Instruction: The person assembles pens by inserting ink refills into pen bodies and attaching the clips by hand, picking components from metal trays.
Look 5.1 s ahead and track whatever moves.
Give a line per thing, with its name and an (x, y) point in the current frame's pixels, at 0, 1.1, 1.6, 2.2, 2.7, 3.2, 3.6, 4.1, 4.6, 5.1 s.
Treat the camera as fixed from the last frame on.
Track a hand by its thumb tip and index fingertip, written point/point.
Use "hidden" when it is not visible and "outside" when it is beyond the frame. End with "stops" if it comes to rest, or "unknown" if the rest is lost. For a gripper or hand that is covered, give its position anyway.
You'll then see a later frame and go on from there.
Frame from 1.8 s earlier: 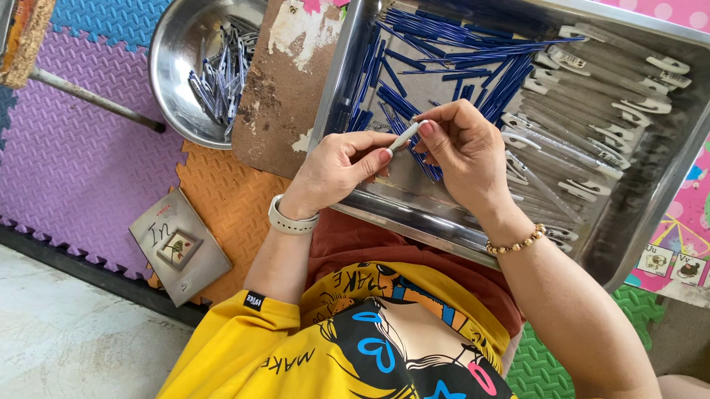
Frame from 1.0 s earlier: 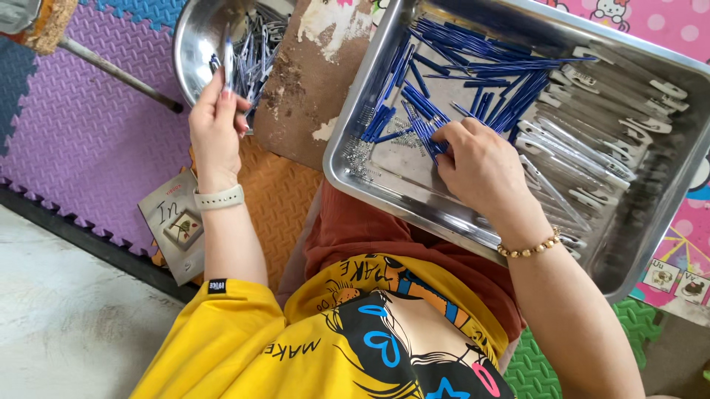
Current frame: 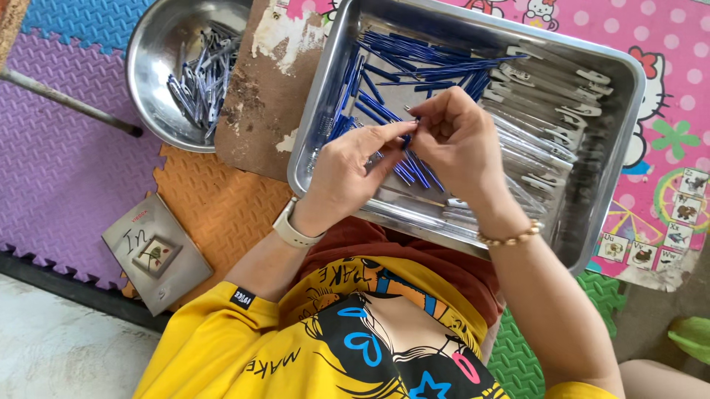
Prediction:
clear pen with white clip: hidden (409, 107) (340, 111) (356, 121) (350, 113) (349, 119) stops
left hand: (407, 154)/(417, 124) (398, 166)/(397, 108) (339, 126)/(349, 94) (359, 128)/(367, 110) (351, 121)/(359, 106) (360, 124)/(365, 106) stops
right hand: (420, 131)/(415, 110) (420, 125)/(420, 89) (413, 111)/(416, 110) (430, 126)/(436, 120) (397, 135)/(398, 129) (397, 134)/(399, 126) (400, 103)/(406, 91) (395, 107)/(393, 98) (438, 118)/(426, 95) (440, 101)/(419, 93)

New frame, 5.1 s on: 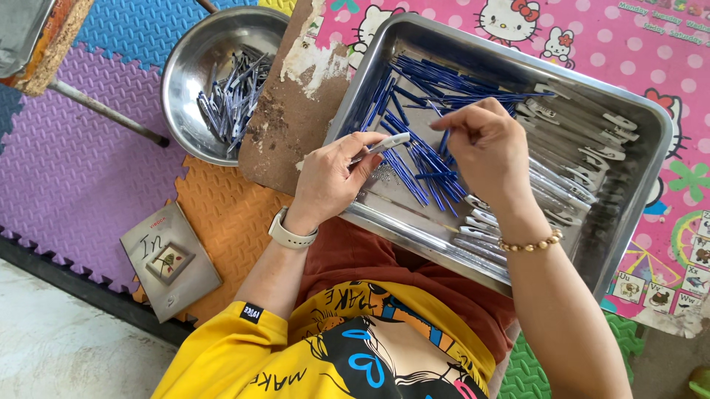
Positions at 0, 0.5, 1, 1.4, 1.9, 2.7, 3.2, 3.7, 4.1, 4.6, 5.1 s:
thin blue ink refill: (449, 124) (449, 138) (439, 147) (424, 149) hidden hidden hidden hidden hidden hidden hidden
short blue pen plunger: hidden hidden hidden hidden hidden hidden hidden (445, 136) (435, 133) (417, 145) hidden
left hand: (379, 154)/(387, 139) (379, 154)/(386, 138) (382, 157)/(392, 144) (387, 167)/(397, 151) (368, 153)/(375, 136) (384, 159)/(384, 148) (384, 160)/(384, 148) (384, 164)/(383, 149) (385, 166)/(384, 149) (384, 165)/(387, 156) (383, 164)/(386, 155)
right hand: (457, 134)/(436, 125) (458, 151)/(447, 134) (453, 156)/(444, 151) (428, 146)/(413, 141) (448, 136)/(445, 131) (437, 153)/(432, 123) (434, 198)/(444, 193) (448, 127)/(461, 116) (445, 127)/(462, 120) (415, 147)/(424, 141) (413, 147)/(418, 143)

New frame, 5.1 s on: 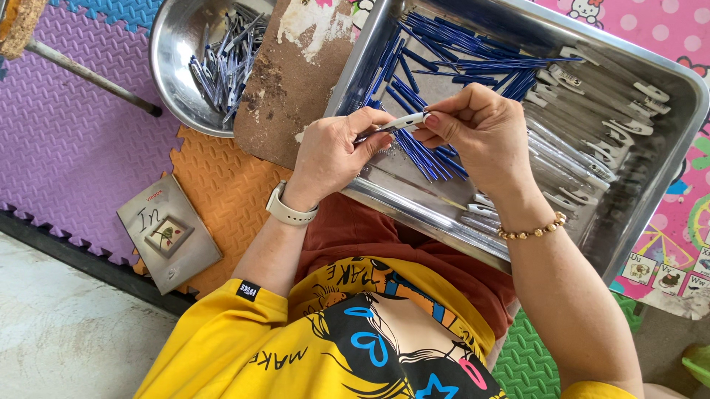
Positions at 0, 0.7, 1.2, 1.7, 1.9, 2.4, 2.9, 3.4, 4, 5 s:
clear pen with white clip: (383, 127) (384, 132) (405, 113) (402, 115) (400, 119) (402, 117) (407, 116) (388, 91) (192, 74) hidden
short blue pen plunger: hidden hidden (453, 87) (449, 87) (446, 91) (447, 87) (447, 86) (310, 57) (181, 30) hidden
left hand: (391, 135)/(394, 126) (393, 136)/(396, 127) (389, 134)/(401, 114) (389, 134)/(399, 113) (390, 136)/(398, 117) (391, 135)/(399, 116) (397, 143)/(397, 122) (378, 123)/(385, 99) (200, 100)/(187, 71) (365, 122)/(376, 80)
right hand: (424, 116)/(430, 112) (427, 111)/(431, 117) (459, 86)/(458, 84) (443, 102)/(448, 90) (440, 102)/(444, 94) (436, 99)/(448, 87) (406, 118)/(446, 85) (510, 121)/(514, 115) (521, 152)/(529, 150) (426, 145)/(428, 144)

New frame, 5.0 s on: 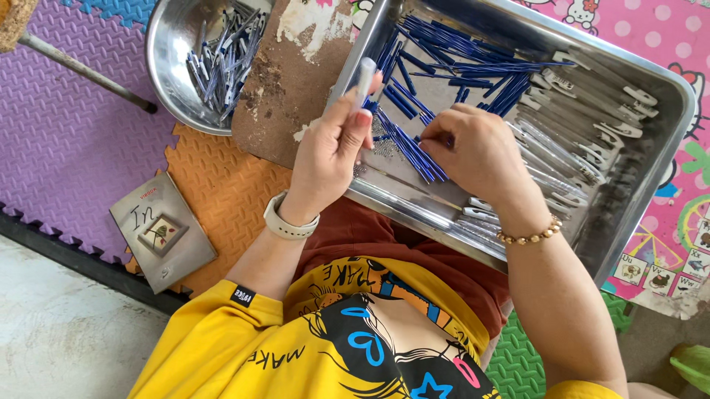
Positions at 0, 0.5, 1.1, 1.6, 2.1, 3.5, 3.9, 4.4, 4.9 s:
clear pen with white clip: (359, 98) (381, 122) (351, 103) (356, 106) (374, 116) (384, 135) (386, 134) (386, 134) (385, 126)
thin blue ink refill: hidden hidden (476, 84) (392, 151) (454, 135) (466, 131) (469, 133) (469, 137) (480, 116)
left hand: (365, 120)/(376, 79) (392, 134)/(395, 103) (356, 118)/(365, 86) (357, 118)/(367, 93) (381, 127)/(389, 109) (395, 143)/(405, 122) (390, 142)/(402, 122) (392, 145)/(404, 121) (385, 141)/(395, 108)
right hand: (424, 144)/(426, 144) (419, 140)/(423, 132) (445, 105)/(445, 109) (392, 160)/(398, 154) (421, 148)/(424, 120) (438, 123)/(448, 92) (422, 128)/(432, 108) (431, 132)/(434, 100) (454, 121)/(445, 102)

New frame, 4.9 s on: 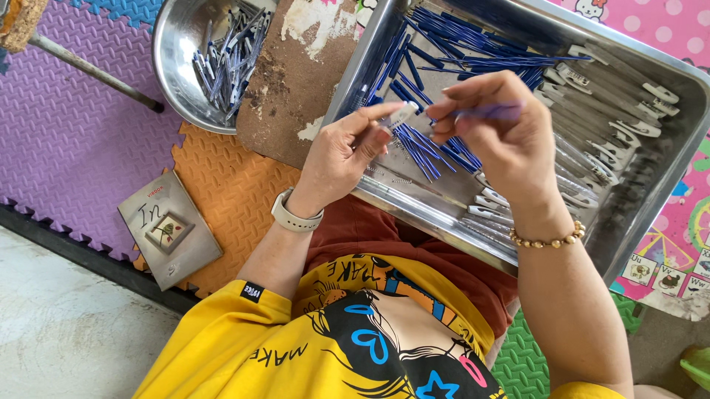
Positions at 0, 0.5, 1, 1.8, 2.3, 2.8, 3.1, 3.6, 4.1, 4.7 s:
clear pen with white clip: (388, 123) (385, 132) (388, 134) (380, 124) (386, 129) (385, 131) (391, 134) (389, 130) (395, 126) (411, 116)
thin blue ink refill: (485, 112) (500, 89) (442, 115) hidden hidden hidden hidden hidden hidden hidden
left hand: (389, 138)/(399, 105) (391, 142)/(409, 124) (393, 142)/(410, 126) (390, 135)/(407, 118) (391, 141)/(408, 122) (393, 141)/(408, 128) (396, 143)/(412, 124) (395, 140)/(411, 119) (409, 140)/(417, 100) (391, 137)/(408, 111)
right hand: (458, 118)/(450, 99) (493, 94)/(474, 86) (428, 122)/(414, 112) (458, 139)/(461, 134) (450, 116)/(448, 107) (449, 119)/(446, 115) (447, 106)/(473, 86) (439, 108)/(444, 102) (437, 102)/(440, 95) (455, 89)/(451, 86)

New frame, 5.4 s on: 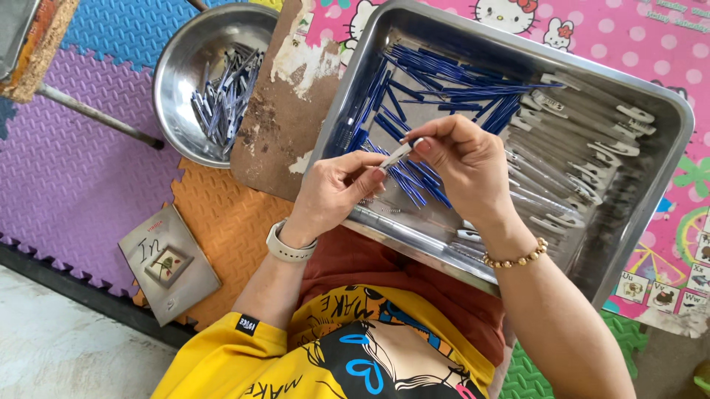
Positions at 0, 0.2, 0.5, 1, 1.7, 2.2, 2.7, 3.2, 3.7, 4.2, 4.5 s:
clear pen with white clip: (385, 164) (384, 166) (381, 169) (360, 146) hidden hidden hidden hidden hidden hidden hidden
clear pen with white clip: hidden hidden hidden hidden (437, 153) (364, 133) (378, 150) stops
left hand: (383, 174)/(395, 164) (387, 177)/(395, 166) (384, 179)/(388, 169) (357, 164)/(369, 149) (258, 113)/(242, 76) (361, 150)/(367, 118) (374, 161)/(387, 135) (384, 165)/(395, 140) (381, 162)/(389, 135) stops
right hand: (415, 141)/(411, 137) (409, 151)/(412, 137) (460, 135)/(459, 123) (490, 161)/(501, 151) (465, 112)/(484, 110) (385, 215)/(391, 201) (427, 138)/(423, 115) (423, 134)/(429, 125) (436, 138)/(432, 130) (435, 177)/(430, 155) (439, 175)/(431, 156)

